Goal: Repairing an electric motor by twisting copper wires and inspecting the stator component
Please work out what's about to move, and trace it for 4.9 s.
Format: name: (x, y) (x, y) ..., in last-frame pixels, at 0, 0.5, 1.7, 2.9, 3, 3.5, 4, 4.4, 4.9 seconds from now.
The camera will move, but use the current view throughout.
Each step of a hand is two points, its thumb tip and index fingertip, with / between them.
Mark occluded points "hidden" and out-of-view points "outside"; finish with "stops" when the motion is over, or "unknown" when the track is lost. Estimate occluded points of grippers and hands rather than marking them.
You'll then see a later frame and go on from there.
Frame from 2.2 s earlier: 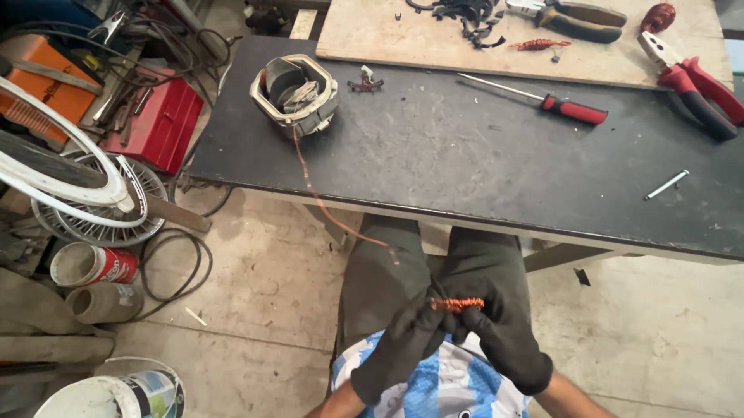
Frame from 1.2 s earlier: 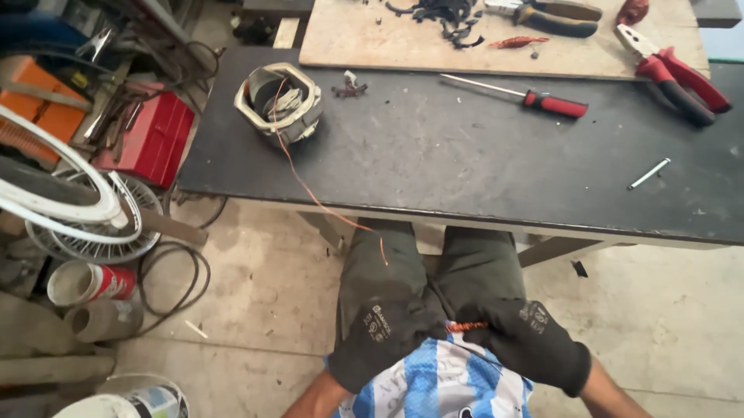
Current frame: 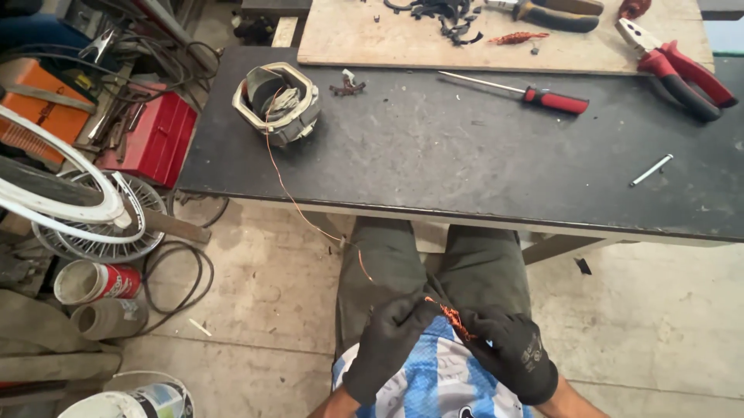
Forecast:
twisted copper wire bundle: (453, 319) (455, 327) (442, 316) (431, 304) (440, 297) (437, 303) (430, 304) (431, 296) (427, 297)
left hand: (437, 307)/(423, 322) (442, 319)/(446, 329) (430, 310)/(441, 305) (420, 293)/(434, 288) (420, 288)/(429, 290) (421, 293)/(436, 289) (418, 292)/(434, 293) (412, 297)/(417, 297) (420, 288)/(442, 283)
right hand: (461, 332)/(462, 326) (463, 338)/(484, 376) (467, 311)/(419, 327) (449, 302)/(447, 331) (444, 308)/(439, 299) (445, 304)/(443, 308) (457, 298)/(438, 335) (437, 309)/(427, 287) (442, 310)/(443, 295)

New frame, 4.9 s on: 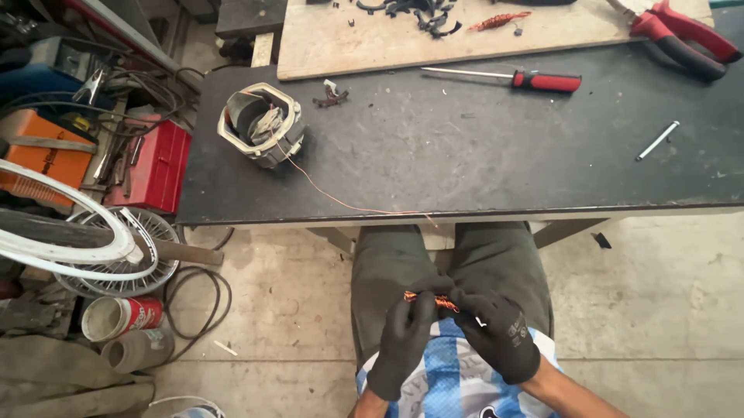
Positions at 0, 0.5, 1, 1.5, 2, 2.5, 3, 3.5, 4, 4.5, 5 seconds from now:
twisted copper wire bundle: (437, 301) (438, 302) (460, 320) (451, 300) (463, 378) (465, 357) (469, 296) (457, 324) (443, 339) (425, 302) (411, 267)
left hand: (428, 294)/(450, 285) (430, 299)/(437, 276) (440, 315)/(453, 306) (444, 318)/(456, 308) (448, 331)/(471, 332) (441, 333)/(452, 327) (432, 333)/(442, 318) (436, 320)/(454, 317) (425, 301)/(432, 303) (420, 310)/(437, 287) (413, 275)/(413, 260)
right hand: (455, 312)/(454, 297) (449, 310)/(445, 303) (475, 351)/(439, 315) (461, 313)/(450, 325) (484, 370)/(478, 371) (475, 366)/(454, 353) (481, 328)/(447, 309) (486, 330)/(486, 337) (463, 341)/(443, 325) (446, 293)/(425, 278) (433, 298)/(433, 278)

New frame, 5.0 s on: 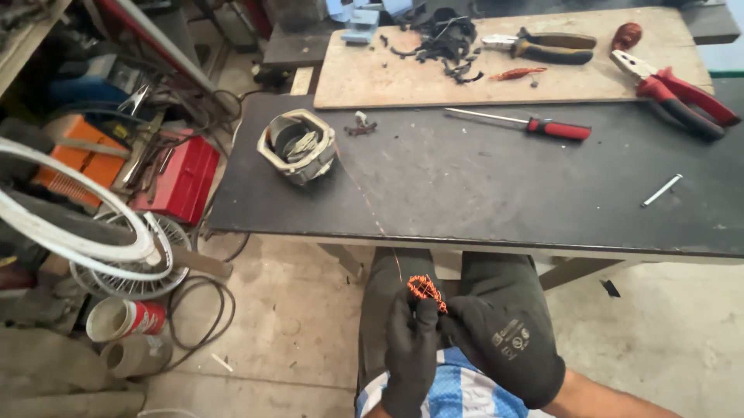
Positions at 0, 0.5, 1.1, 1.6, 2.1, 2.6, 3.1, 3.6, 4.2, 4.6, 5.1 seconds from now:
twisted copper wire bundle: (427, 291) (430, 303) (423, 300) (414, 288) (412, 292) (404, 276) (429, 287) (433, 273) (437, 258) (440, 276) (409, 262)
left hand: (428, 299)/(428, 287) (434, 307)/(444, 300) (438, 310)/(436, 289) (428, 293)/(421, 292) (415, 293)/(419, 303) (413, 285)/(404, 270) (422, 295)/(421, 286) (405, 302)/(389, 287) (425, 282)/(416, 275) (427, 287)/(427, 289) (397, 260)/(398, 250)
right hand: (447, 322)/(448, 304) (457, 321)/(472, 346) (448, 306)/(457, 325) (428, 306)/(443, 307) (440, 310)/(434, 286) (415, 274)/(381, 256) (450, 236)/(442, 260) (481, 213)/(484, 270) (454, 250)/(432, 236) (436, 277)/(422, 277) (423, 263)/(425, 259)

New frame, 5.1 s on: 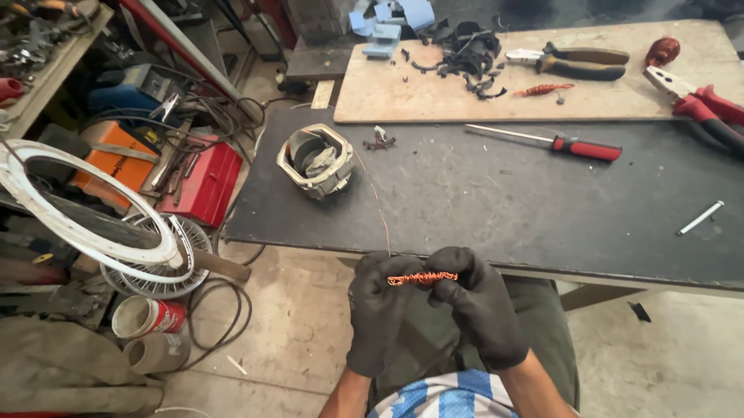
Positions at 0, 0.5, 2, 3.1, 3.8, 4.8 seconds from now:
twisted copper wire bundle: (422, 279) (424, 277) (429, 293) (499, 239) hidden hidden
left hand: (409, 275)/(411, 265) (395, 267)/(417, 259) (422, 307)/(429, 283) (384, 262)/(372, 236) (357, 143)/(350, 152) (364, 142)/(351, 142)
right hand: (436, 282)/(439, 276) (437, 271)/(430, 262) (450, 279)/(442, 269) (489, 256)/(479, 226) (451, 270)/(465, 309) (445, 342)/(460, 381)

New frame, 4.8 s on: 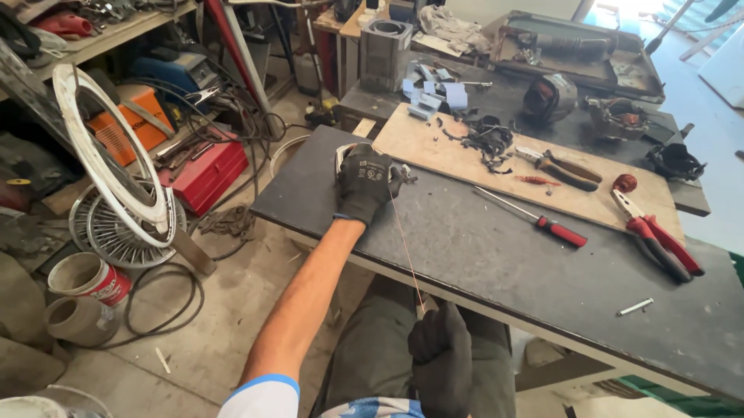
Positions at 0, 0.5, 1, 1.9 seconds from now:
motor stator with white plastic rim: (363, 171) (365, 165) (377, 151) (432, 171)
left hand: (397, 173)/(385, 170) (394, 166)/(384, 155) (373, 124)/(361, 139) (450, 170)/(439, 156)
right hand: (442, 327)/(445, 363) (462, 333)/(469, 356) (523, 270)/(521, 306) (527, 333)/(526, 314)

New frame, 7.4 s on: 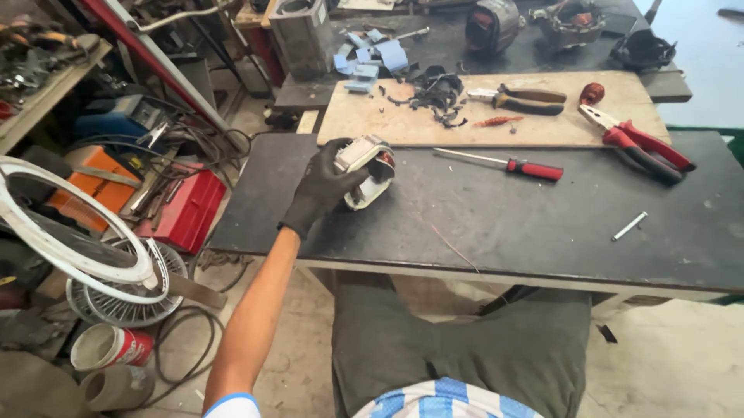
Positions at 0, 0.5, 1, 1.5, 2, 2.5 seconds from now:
twisted copper wire bundle: hidden hidden hidden (495, 367) (468, 345) (454, 379)
motor stator with white plastic rim: (364, 172) (327, 173) (277, 168) (283, 175) stops
left hand: (364, 171)/(352, 143) (317, 171)/(311, 143) (269, 169)/(248, 137) (501, 415)/(494, 336) (454, 359)/(458, 359) (446, 356)/(449, 361)

